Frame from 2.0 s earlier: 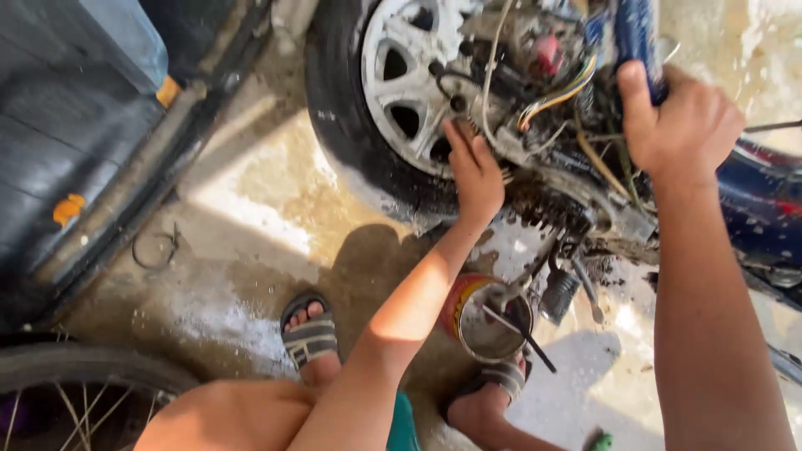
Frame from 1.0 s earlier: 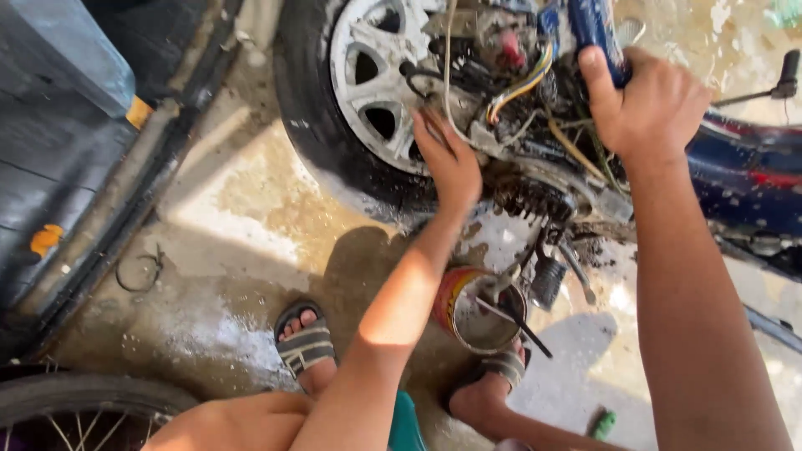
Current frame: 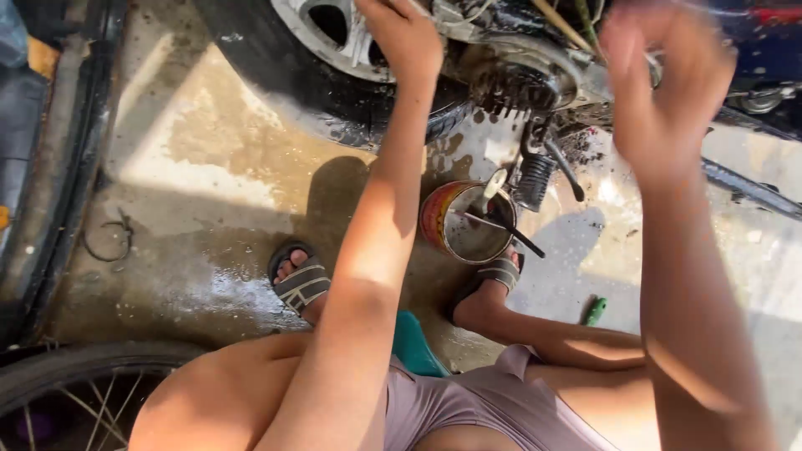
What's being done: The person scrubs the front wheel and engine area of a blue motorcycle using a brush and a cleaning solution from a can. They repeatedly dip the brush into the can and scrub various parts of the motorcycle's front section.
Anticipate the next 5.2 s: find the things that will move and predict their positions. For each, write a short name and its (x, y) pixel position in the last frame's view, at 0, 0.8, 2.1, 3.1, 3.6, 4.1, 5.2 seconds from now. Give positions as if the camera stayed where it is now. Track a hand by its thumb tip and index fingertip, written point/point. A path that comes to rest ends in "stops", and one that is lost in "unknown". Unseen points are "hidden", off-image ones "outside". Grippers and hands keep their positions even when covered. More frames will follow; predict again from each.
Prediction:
wooden scrub brush: (399, 5) outside (396, 7) outside (422, 47) (471, 135) hidden
red and yellow tin can: (470, 222) (470, 222) (470, 222) (470, 222) (470, 222) (470, 222) (403, 225)
left hand: (393, 0)/outside (400, 7)/outside (403, 8)/outside (405, 3)/outside (433, 48)/(394, 26) (475, 152)/(459, 113) (393, 237)/(397, 236)

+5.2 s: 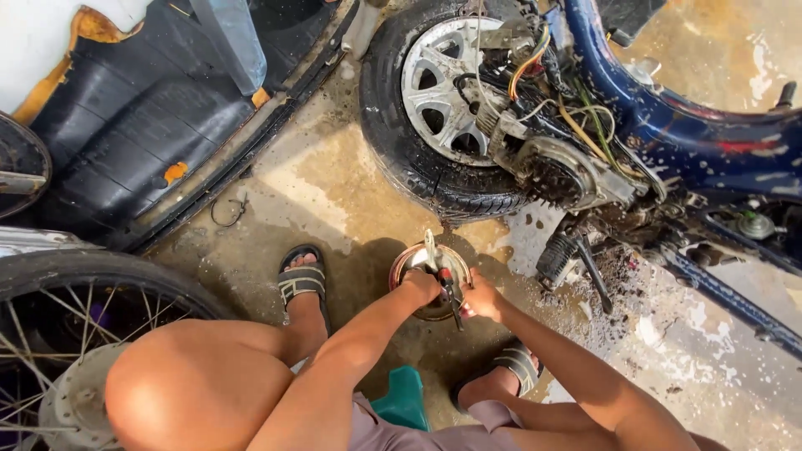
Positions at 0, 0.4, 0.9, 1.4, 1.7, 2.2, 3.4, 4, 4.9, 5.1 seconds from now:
wooden scrub brush: hidden hidden (430, 207) (487, 109) (487, 110) (493, 116) (526, 121) (488, 114) (492, 118) (485, 109)
left hand: (419, 293)/(423, 295) (444, 279)/(426, 266) (444, 195)/(436, 196) (502, 118)/(496, 79) (495, 126)/(497, 97) (517, 131)/(514, 109) (527, 139)/(533, 129) (506, 125)/(512, 116) (509, 134)/(511, 124) (504, 125)/(507, 108)
right hand: (464, 281)/(471, 274) (459, 279)/(459, 282) (479, 272)/(481, 275) (518, 225)/(494, 243) (519, 222)/(493, 242) (506, 225)/(483, 249) (503, 241)/(481, 256) (511, 234)/(480, 244) (522, 221)/(483, 241) (521, 223)/(484, 242)

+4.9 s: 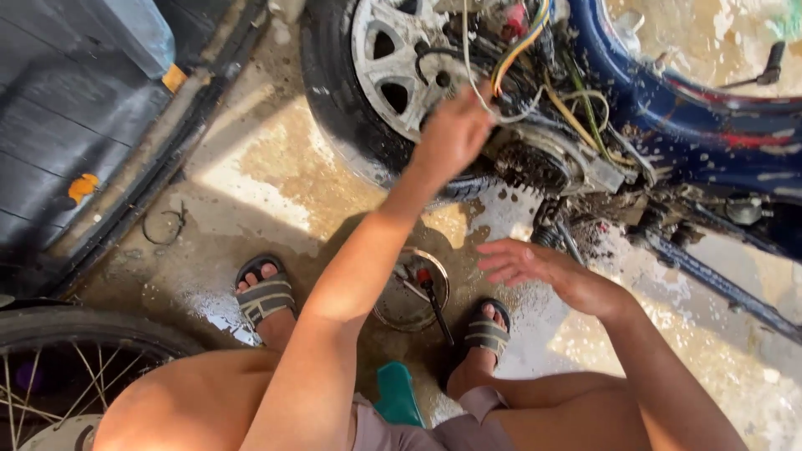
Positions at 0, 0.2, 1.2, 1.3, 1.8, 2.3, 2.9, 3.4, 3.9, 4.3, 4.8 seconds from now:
wooden scrub brush: (474, 105) (465, 96) (493, 122) (480, 104) (493, 135) (523, 131) (524, 129) (577, 157) (584, 214) (648, 205) (437, 267)
left hand: (494, 124)/(495, 110) (488, 115)/(490, 93) (516, 136)/(517, 115) (499, 127)/(501, 110) (502, 152)/(504, 118) (522, 151)/(528, 118) (542, 139)/(524, 121) (573, 194)/(583, 159) (591, 238)/(598, 213) (642, 228)/(648, 198) (474, 275)/(463, 256)
right hand: (528, 252)/(478, 258) (527, 253)/(478, 259) (504, 259)/(461, 262) (497, 260)/(462, 264) (557, 207)/(557, 179) (562, 148)/(535, 123) (595, 144)/(572, 113) (742, 147)/(725, 121) (782, 169)/(767, 140) (783, 181)/(767, 153) (722, 198)/(693, 176)

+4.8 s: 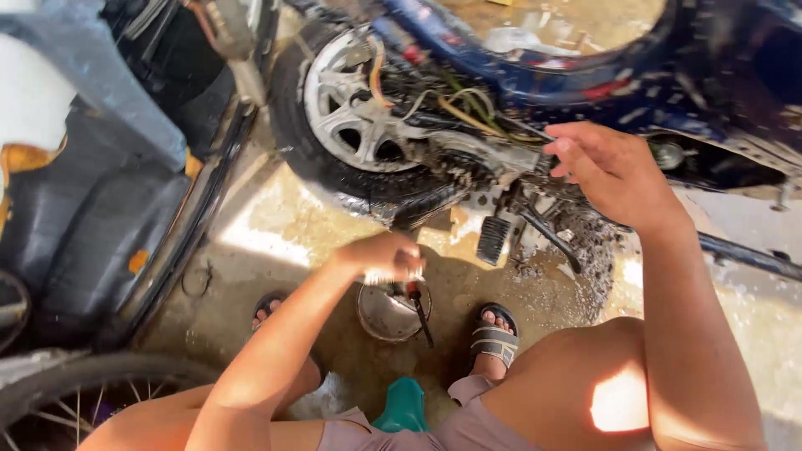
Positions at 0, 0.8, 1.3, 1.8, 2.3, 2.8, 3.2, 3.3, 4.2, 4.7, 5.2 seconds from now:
wooden scrub brush: (393, 271) (369, 288) (391, 142) (383, 137) (372, 123) (373, 129) (392, 148) (399, 154) (382, 144) (400, 155) (394, 152)
left hand: (424, 271)/(421, 258) (390, 285)/(378, 291) (390, 141)/(380, 142) (385, 135)/(367, 137) (383, 128)/(361, 129) (383, 129)/(364, 129) (398, 150)/(373, 147) (404, 155)/(381, 152) (398, 154)/(370, 140) (404, 159)/(383, 148) (402, 157)/(387, 142)
right hand: (563, 146)/(549, 134) (517, 149)/(509, 143) (518, 151)/(515, 147) (515, 144)/(510, 146) (508, 144)/(504, 143) (501, 140)/(499, 144) (488, 136)/(487, 143) (488, 135)/(484, 145) (483, 139)/(483, 142) (493, 140)/(489, 147) (480, 158)/(484, 144)

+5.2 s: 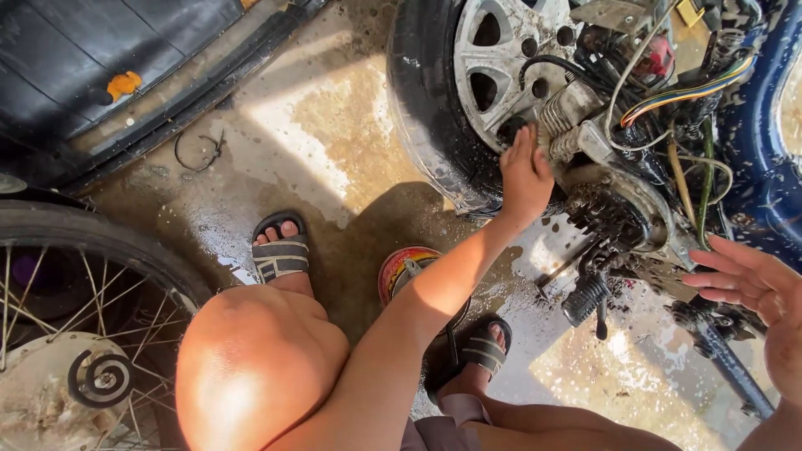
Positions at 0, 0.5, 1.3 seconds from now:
wooden scrub brush: (534, 138) (534, 143) (530, 110)
left hand: (541, 150)/(531, 121) (540, 161)/(519, 128) (546, 135)/(519, 100)
right hand: (770, 289)/(709, 233) (747, 311)/(698, 230) (747, 219)/(679, 201)

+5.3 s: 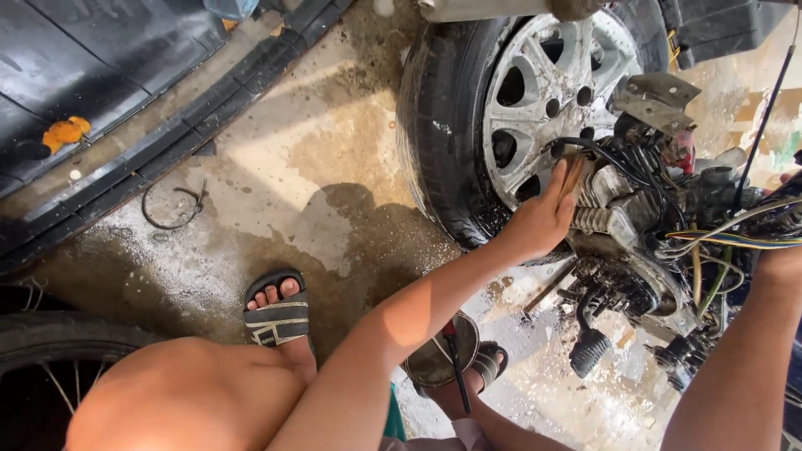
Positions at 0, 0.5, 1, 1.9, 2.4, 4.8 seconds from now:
wooden scrub brush: (575, 173) (564, 161) (565, 173) (587, 180) (584, 198) hidden
left hand: (572, 199)/(566, 164) (568, 176)/(554, 156) (569, 196)/(551, 168) (597, 205)/(572, 161) (600, 225)/(573, 181) (398, 338)/(389, 333)

